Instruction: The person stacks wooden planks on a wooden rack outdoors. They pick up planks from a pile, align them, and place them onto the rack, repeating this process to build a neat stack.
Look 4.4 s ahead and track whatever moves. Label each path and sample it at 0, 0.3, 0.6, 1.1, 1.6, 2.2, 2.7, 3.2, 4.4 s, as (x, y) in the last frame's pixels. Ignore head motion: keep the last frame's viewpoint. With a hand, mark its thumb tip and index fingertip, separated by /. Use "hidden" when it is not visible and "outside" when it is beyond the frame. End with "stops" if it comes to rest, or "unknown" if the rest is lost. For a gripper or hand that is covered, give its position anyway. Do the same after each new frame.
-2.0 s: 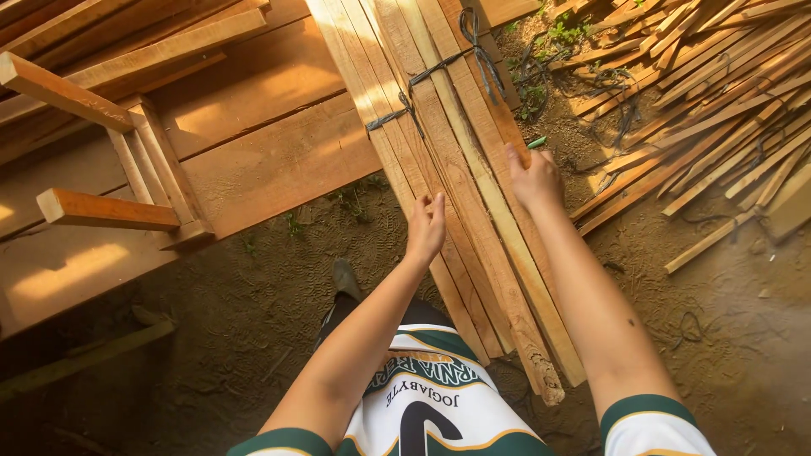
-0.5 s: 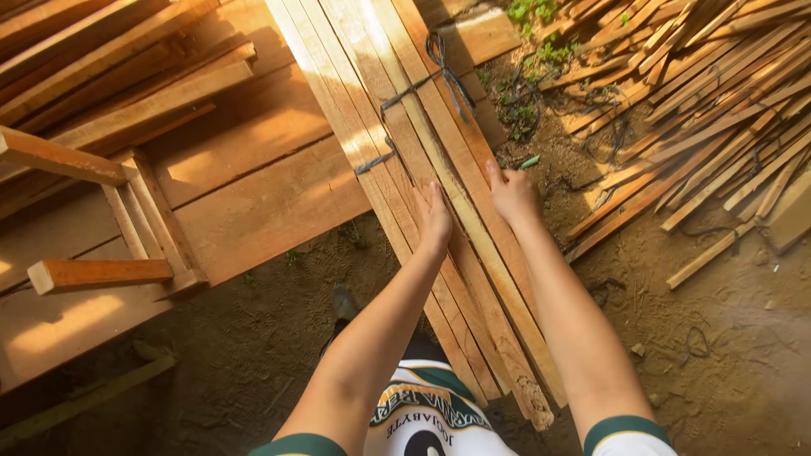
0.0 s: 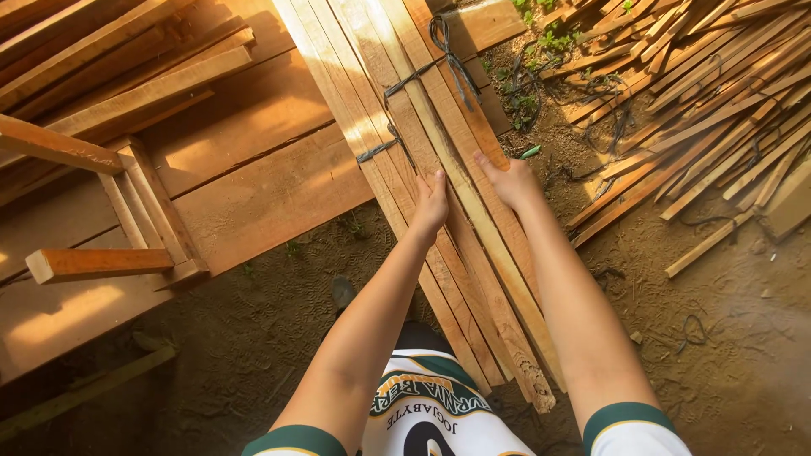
tied bundle of long wooden planks: (437, 114) outside stops
long wooden plank with a dark rough edge: (57, 130) (57, 130) (57, 130) (57, 130) (57, 130) (57, 130) (57, 130) outside outside
left hand: (442, 171)/(419, 178) (438, 178)/(422, 173) (352, 187)/(335, 167) (86, 252)/(54, 236) outside outside outside outside outside
right hand: (477, 163)/(490, 183) (480, 156)/(500, 139) (409, 164)/(417, 139) (146, 221)/(140, 196) (35, 201)/(26, 177) outside outside (5, 208)/(8, 187) outside

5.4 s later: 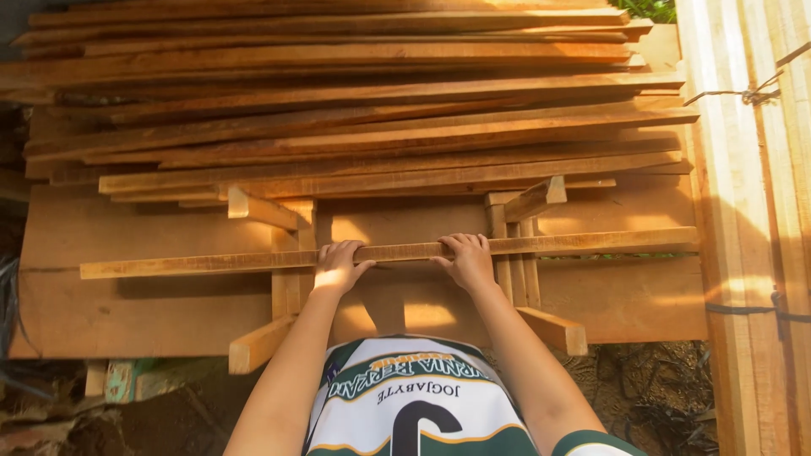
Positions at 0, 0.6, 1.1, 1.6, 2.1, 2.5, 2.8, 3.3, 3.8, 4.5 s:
long wooden plank with a dark rough edge: (395, 253) (396, 296) (399, 302) (396, 306) stops
long orange wooden plank: (399, 139) (399, 139) (399, 139) (399, 139) (399, 139) (399, 139) (399, 139) (399, 139) (390, 146) (390, 167)
left hand: (371, 264)/(364, 246) (370, 309)/(361, 289) (369, 315)/(360, 296) (365, 318)/(354, 303) (380, 322)/(370, 302) (381, 316)/(375, 303) (381, 313)/(374, 302) (384, 216)/(375, 202) (342, 159)/(334, 139) (356, 187)/(345, 164)
right hand: (436, 260)/(440, 242) (435, 308)/(448, 291) (433, 310)/(448, 292) (433, 313)/(446, 293) (428, 316)/(446, 301) (425, 313)/(442, 302) (424, 311)/(442, 305) (419, 202)/(434, 187) (422, 157)/(427, 135) (413, 180)/(438, 151)

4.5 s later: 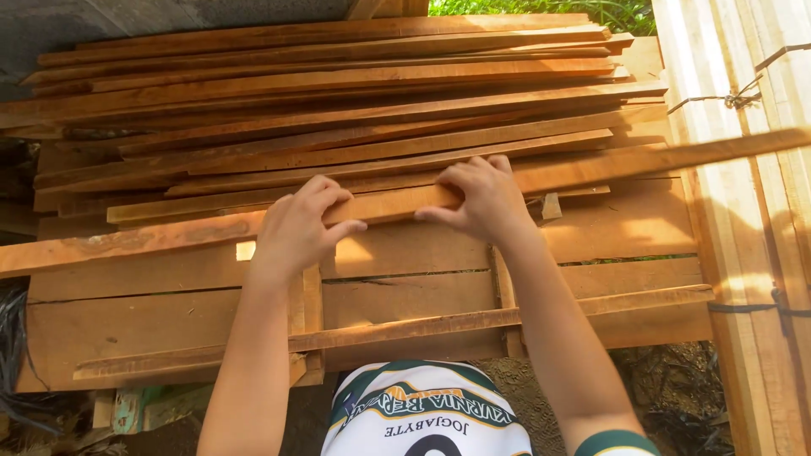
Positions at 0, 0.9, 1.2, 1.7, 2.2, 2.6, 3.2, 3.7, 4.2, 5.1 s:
long wooden plank with a dark rough edge: (403, 329) (403, 329) (403, 329) (403, 329) (403, 329) (403, 329) (403, 329) (402, 332) (393, 302) (402, 279)
long orange wooden plank: (393, 204) (410, 266) (413, 289) (414, 315) (418, 311) (419, 309) (420, 311) (415, 311) (413, 310) (418, 326)
left hand: (361, 226)/(348, 203) (384, 279)/(378, 262) (385, 298)/(379, 286) (392, 344)/(377, 312) (393, 339)/(377, 297) (393, 342)/(377, 298) (393, 341)/(378, 306) (373, 331)/(380, 303) (372, 313)/(383, 295) (398, 343)/(394, 324)
right hand: (416, 215)/(439, 184) (424, 274)/(431, 257) (431, 292)/(436, 281) (427, 322)/(439, 307) (421, 323)/(437, 308) (420, 322)/(432, 306) (418, 323)/(429, 304) (442, 339)/(423, 300) (445, 311)/(432, 295) (427, 336)/(437, 322)

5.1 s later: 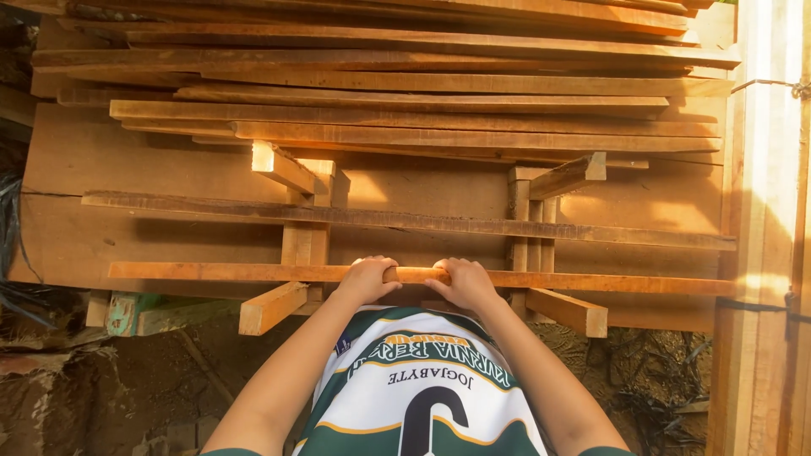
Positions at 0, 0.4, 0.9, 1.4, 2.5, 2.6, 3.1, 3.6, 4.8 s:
shorter wooden plank with a pointed end: (474, 138) (474, 138) (474, 138) (474, 138) (433, 137) (420, 128) (432, 227) (417, 250) (416, 262)
left hand: (396, 287)/(395, 269) (398, 283)/(392, 272) (401, 285)/(392, 275) (388, 206)/(378, 188) (373, 147)/(360, 102) (397, 147)/(394, 101) (414, 246)/(409, 228) (399, 262)/(396, 246) (399, 278)/(389, 250)
right hand: (427, 283)/(439, 272) (423, 283)/(439, 280) (429, 275)/(436, 267) (443, 206)/(453, 189) (448, 156)/(449, 125) (436, 149)/(437, 115) (451, 242)/(460, 221) (425, 262)/(433, 244) (420, 267)/(444, 263)

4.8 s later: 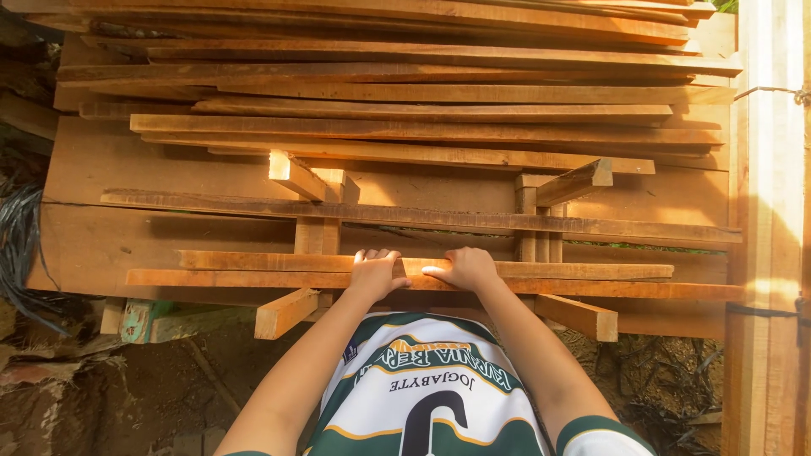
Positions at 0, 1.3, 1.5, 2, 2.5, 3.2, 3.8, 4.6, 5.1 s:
long wooden plank with a dark rough edge: (421, 218) (421, 218) (421, 218) (425, 217) (420, 248) stops
left hand: (406, 283)/(397, 255) (408, 285)/(395, 260) (409, 284)/(392, 261) (410, 285)/(399, 248) (404, 292)/(398, 247) (400, 295)/(396, 246) (394, 292)/(398, 245) (408, 226)/(396, 206) (383, 148)/(371, 113)
right hand: (427, 273)/(451, 269) (431, 275)/(457, 269) (429, 276)/(456, 269) (432, 228)/(445, 209) (424, 253)/(439, 245) (420, 254)/(445, 256) (441, 253)/(442, 247) (441, 207)/(451, 205) (484, 119)/(490, 142)

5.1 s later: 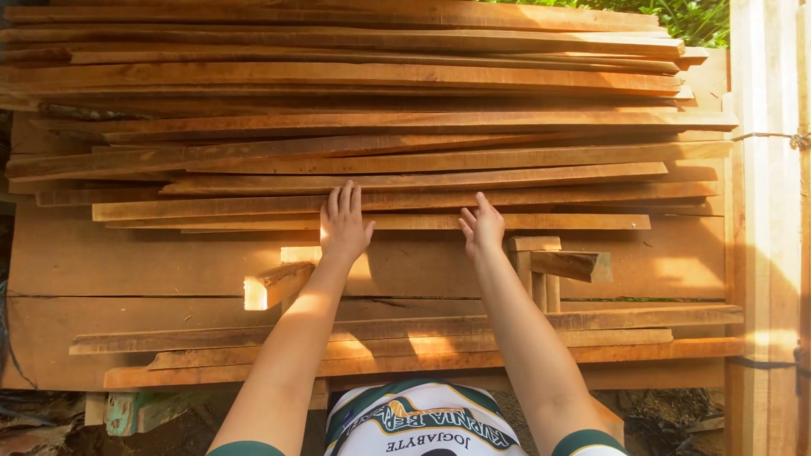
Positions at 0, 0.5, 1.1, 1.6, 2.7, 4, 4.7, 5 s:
long golden wooden plank with a square end: (408, 200) (416, 198) (468, 214) (413, 246) (419, 353) (421, 358) (421, 371) (422, 371)
left hand: (372, 223)/(356, 188) (370, 228)/(358, 195) (393, 232)/(377, 202) (405, 274)/(377, 246) (400, 378)/(384, 360) (392, 374)/(387, 352) (387, 389)/(385, 367) (386, 384)/(386, 366)
right hand: (480, 193)/(486, 207) (493, 189)/(493, 203) (512, 223)/(506, 222) (503, 289)/(524, 282) (452, 378)/(452, 356) (450, 384)/(454, 367) (445, 391)/(445, 374) (447, 391)/(446, 374)

